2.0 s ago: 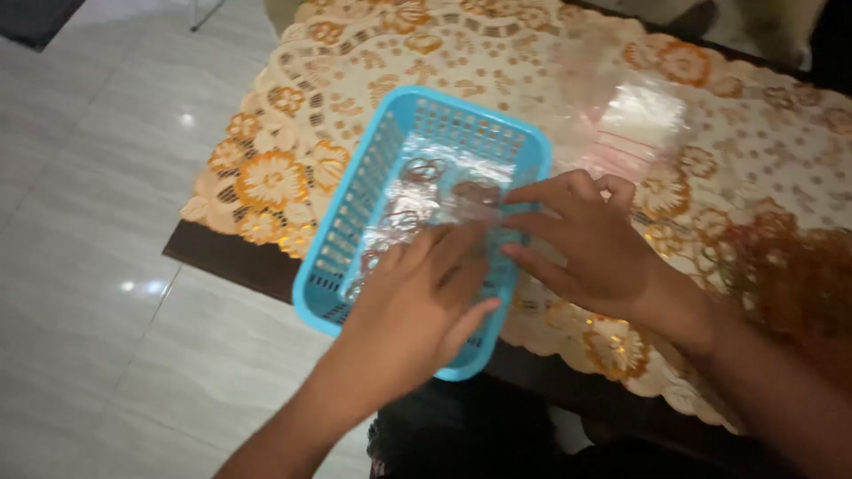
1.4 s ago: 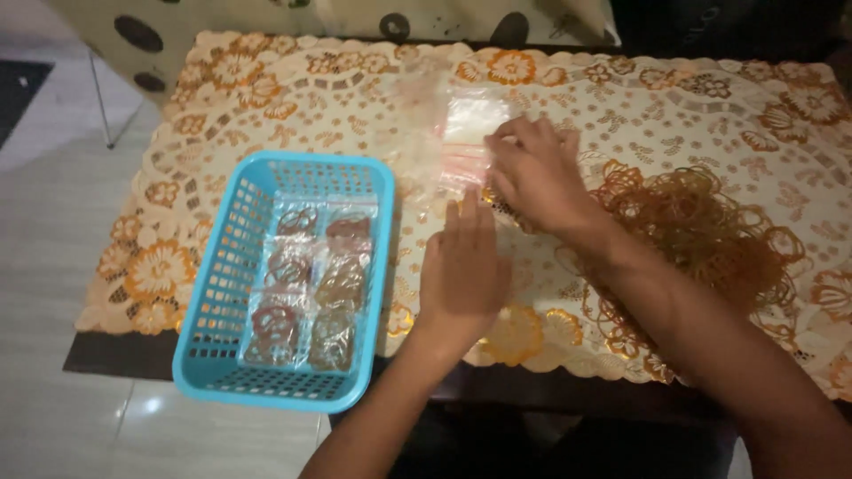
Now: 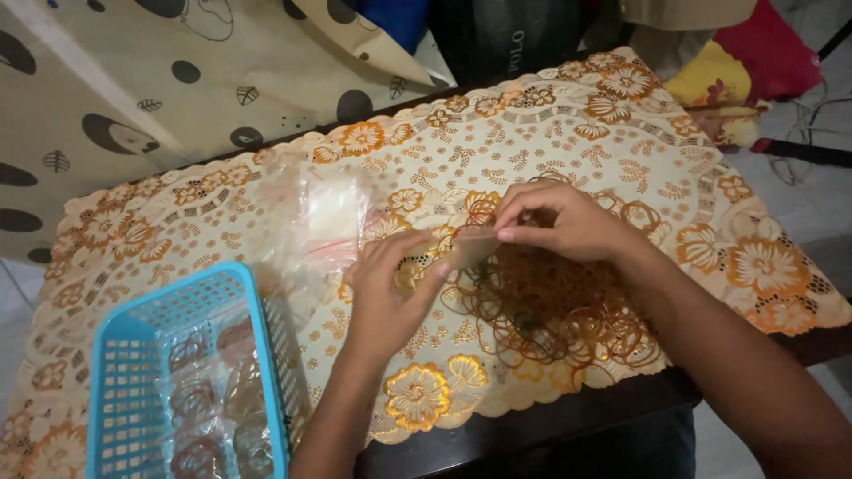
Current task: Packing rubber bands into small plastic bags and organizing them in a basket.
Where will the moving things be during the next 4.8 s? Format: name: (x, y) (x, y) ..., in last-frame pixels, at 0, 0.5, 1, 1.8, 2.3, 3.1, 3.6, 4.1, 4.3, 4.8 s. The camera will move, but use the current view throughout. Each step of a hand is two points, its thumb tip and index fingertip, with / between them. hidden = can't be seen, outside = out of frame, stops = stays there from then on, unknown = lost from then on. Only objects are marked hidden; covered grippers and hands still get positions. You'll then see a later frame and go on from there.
small clear zip bag: (473, 246) (457, 283) (469, 275) (463, 277) (474, 269) (476, 273) (488, 262) (482, 264) (486, 262) (476, 288)
left hand: (446, 264)/(432, 236) (474, 293)/(462, 259) (478, 276)/(483, 262) (483, 301)/(448, 240) (443, 272)/(426, 243) (425, 268)/(437, 272) (450, 278)/(444, 257) (443, 275)/(431, 253) (445, 274)/(414, 238) (502, 318)/(461, 250)
right hand: (501, 237)/(494, 234) (486, 262)/(476, 261) (490, 253)/(477, 242) (478, 259)/(462, 237) (502, 246)/(478, 234) (506, 246)/(497, 247) (509, 235)/(504, 237) (507, 232)/(501, 224) (507, 232)/(520, 233) (480, 255)/(478, 262)

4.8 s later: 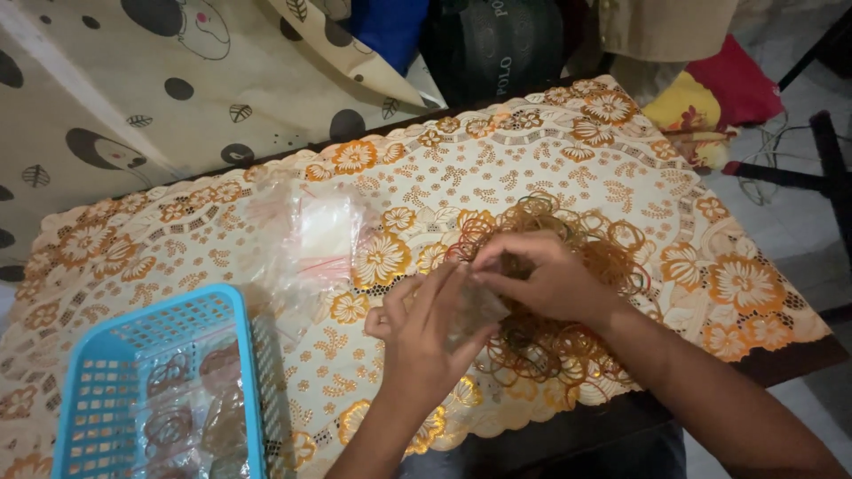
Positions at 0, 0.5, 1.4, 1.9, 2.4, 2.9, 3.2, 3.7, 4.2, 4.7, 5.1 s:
small clear zip bag: (473, 305) (465, 314) (463, 315) (455, 301) (453, 261) (453, 262) (456, 268) (457, 310) (458, 314) (463, 306) (464, 307)
left hand: (498, 335)/(457, 267) (501, 334)/(457, 272) (493, 331)/(462, 280) (482, 316)/(455, 270) (444, 292)/(407, 245) (429, 290)/(407, 248) (465, 303)/(429, 263) (486, 325)/(458, 273) (486, 324)/(463, 280) (474, 317)/(454, 285) (477, 316)/(461, 288)
right hand: (476, 272)/(475, 280) (470, 289)/(465, 289) (464, 308)/(454, 304) (467, 312)/(460, 293) (496, 271)/(485, 244) (497, 275)/(488, 249) (486, 285)/(476, 255) (464, 310)/(461, 304) (461, 304)/(451, 301) (461, 314)/(446, 293) (460, 317)/(448, 295)

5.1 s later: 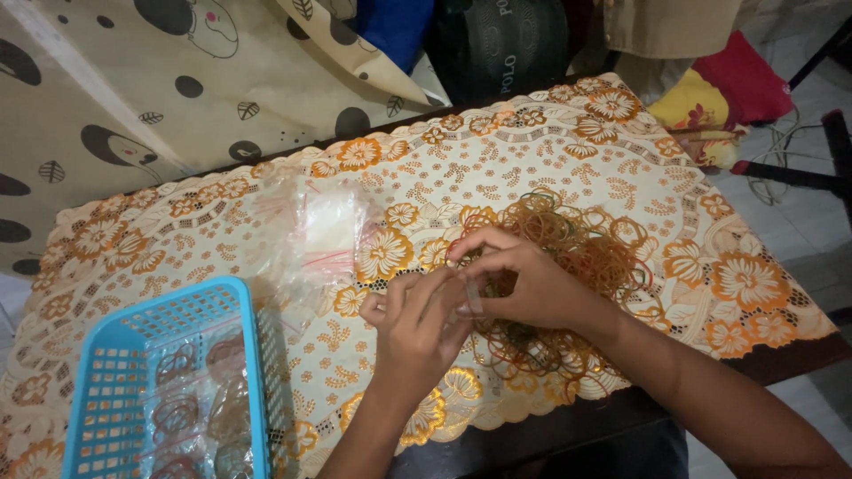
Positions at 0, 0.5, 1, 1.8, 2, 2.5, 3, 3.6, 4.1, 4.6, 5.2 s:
small clear zip bag: (465, 301) (460, 301) (447, 301) (448, 303) (445, 302) (440, 297) (448, 301) (447, 300) (444, 299) stops
yellow rubber band: hidden hidden hidden hidden hidden hidden hidden (530, 255) (466, 275) hidden hidden
left hand: (478, 311)/(462, 282) (473, 307)/(460, 278) (468, 301)/(451, 265) (473, 305)/(455, 268) (473, 305)/(456, 269) (472, 311)/(441, 259) (477, 314)/(449, 260) (482, 307)/(443, 258) (484, 303)/(439, 261) (480, 303)/(432, 256) (480, 305)/(431, 258)
right hand: (461, 311)/(449, 289) (457, 303)/(447, 285) (463, 285)/(455, 283) (458, 298)/(451, 284) (461, 298)/(454, 287) (530, 234)/(526, 229) (570, 280)/(563, 276) (537, 245)/(535, 235) (484, 261)/(479, 254) (489, 261)/(482, 251) (530, 282)/(519, 271)

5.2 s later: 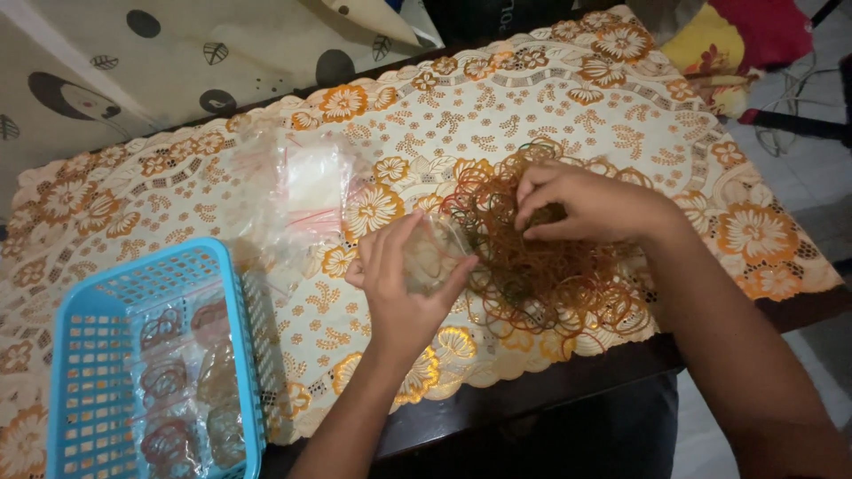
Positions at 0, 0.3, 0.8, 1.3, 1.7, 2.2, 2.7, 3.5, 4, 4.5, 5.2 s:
small clear zip bag: (433, 254) (434, 254) (445, 259) (446, 264) (450, 262) (441, 261) stops
yellow rubber band: hidden hidden (507, 215) (465, 248) (463, 244) hidden hidden hidden hidden hidden hidden
yellow rubber band: hidden hidden hidden hidden hidden hidden hidden hidden hidden (538, 229) (525, 215)
left hand: (475, 263)/(422, 213) (474, 264)/(424, 213) (490, 279)/(440, 218) (492, 279)/(444, 216) (492, 283)/(445, 219) (488, 279)/(439, 218) (475, 273)/(423, 214) (474, 273)/(421, 214) (476, 274)/(423, 214) stops
right hand: (529, 239)/(518, 227) (533, 220)/(521, 216) (510, 206)/(507, 197) (480, 234)/(474, 233) (483, 230)/(478, 227) (486, 236)/(476, 228) (550, 217)/(531, 212) (551, 236)/(553, 231) (564, 215)/(560, 211) (555, 217)/(549, 211) (547, 212)/(536, 209)

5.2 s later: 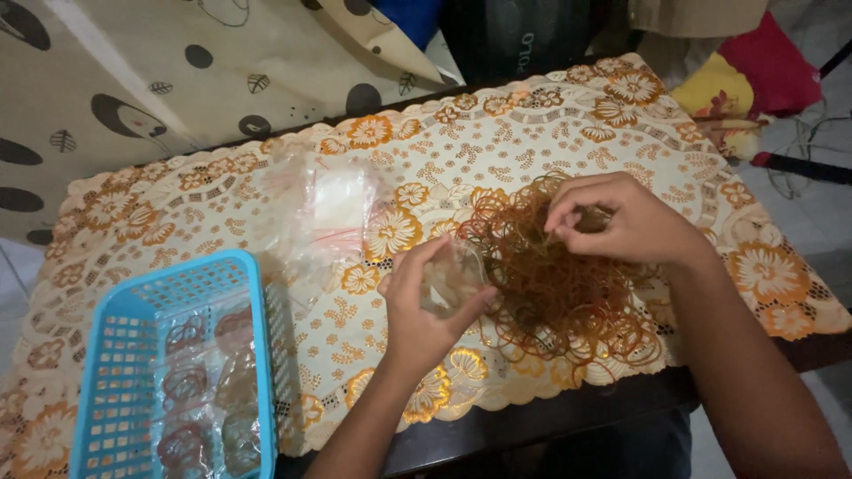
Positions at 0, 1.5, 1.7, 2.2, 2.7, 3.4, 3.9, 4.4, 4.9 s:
small clear zip bag: (453, 278) (442, 271) (444, 273) (440, 271) (442, 269) (447, 270) (453, 275) (459, 277) (435, 272)
yellow rubber band: (539, 242) (463, 257) (460, 262) hidden hidden hidden hidden hidden hidden
orange-yellow rubber band: hidden hidden hidden hidden hidden (518, 218) (490, 256) (472, 263) hidden
left hand: (495, 296)/(448, 238) (480, 278)/(431, 238) (480, 278)/(432, 237) (480, 283)/(427, 236) (479, 280)/(430, 236) (481, 279)/(439, 237) (483, 280)/(446, 240) (490, 286)/(454, 240) (479, 278)/(429, 232)
right hand: (560, 240)/(550, 237) (487, 255)/(483, 248) (482, 264)/(481, 256) (507, 235)/(499, 229) (550, 257)/(545, 247) (542, 231)/(532, 225) (520, 260)/(505, 250) (498, 259)/(487, 253) (528, 259)/(524, 253)

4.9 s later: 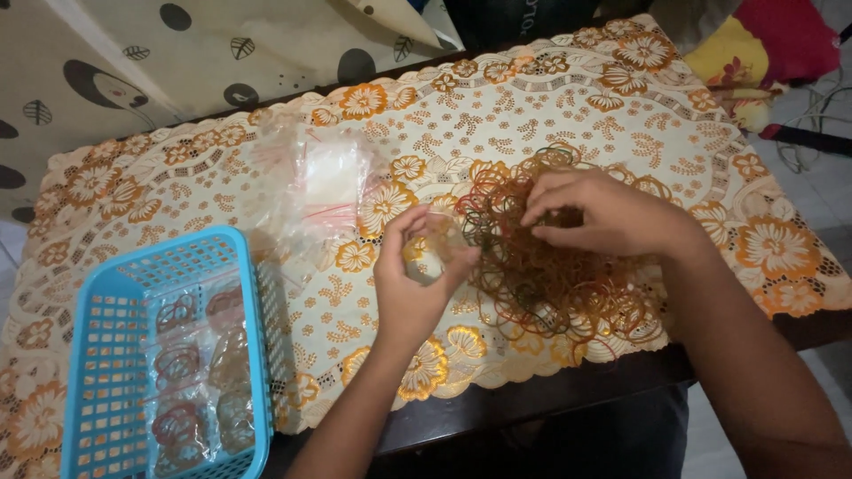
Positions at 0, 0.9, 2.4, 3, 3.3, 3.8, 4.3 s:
right hand: (531, 235)/(527, 229) (541, 215)/(532, 211) (492, 221)/(488, 227) (539, 242)/(538, 232) (539, 252)/(538, 246) (550, 215)/(543, 213) (549, 210)/(531, 198)

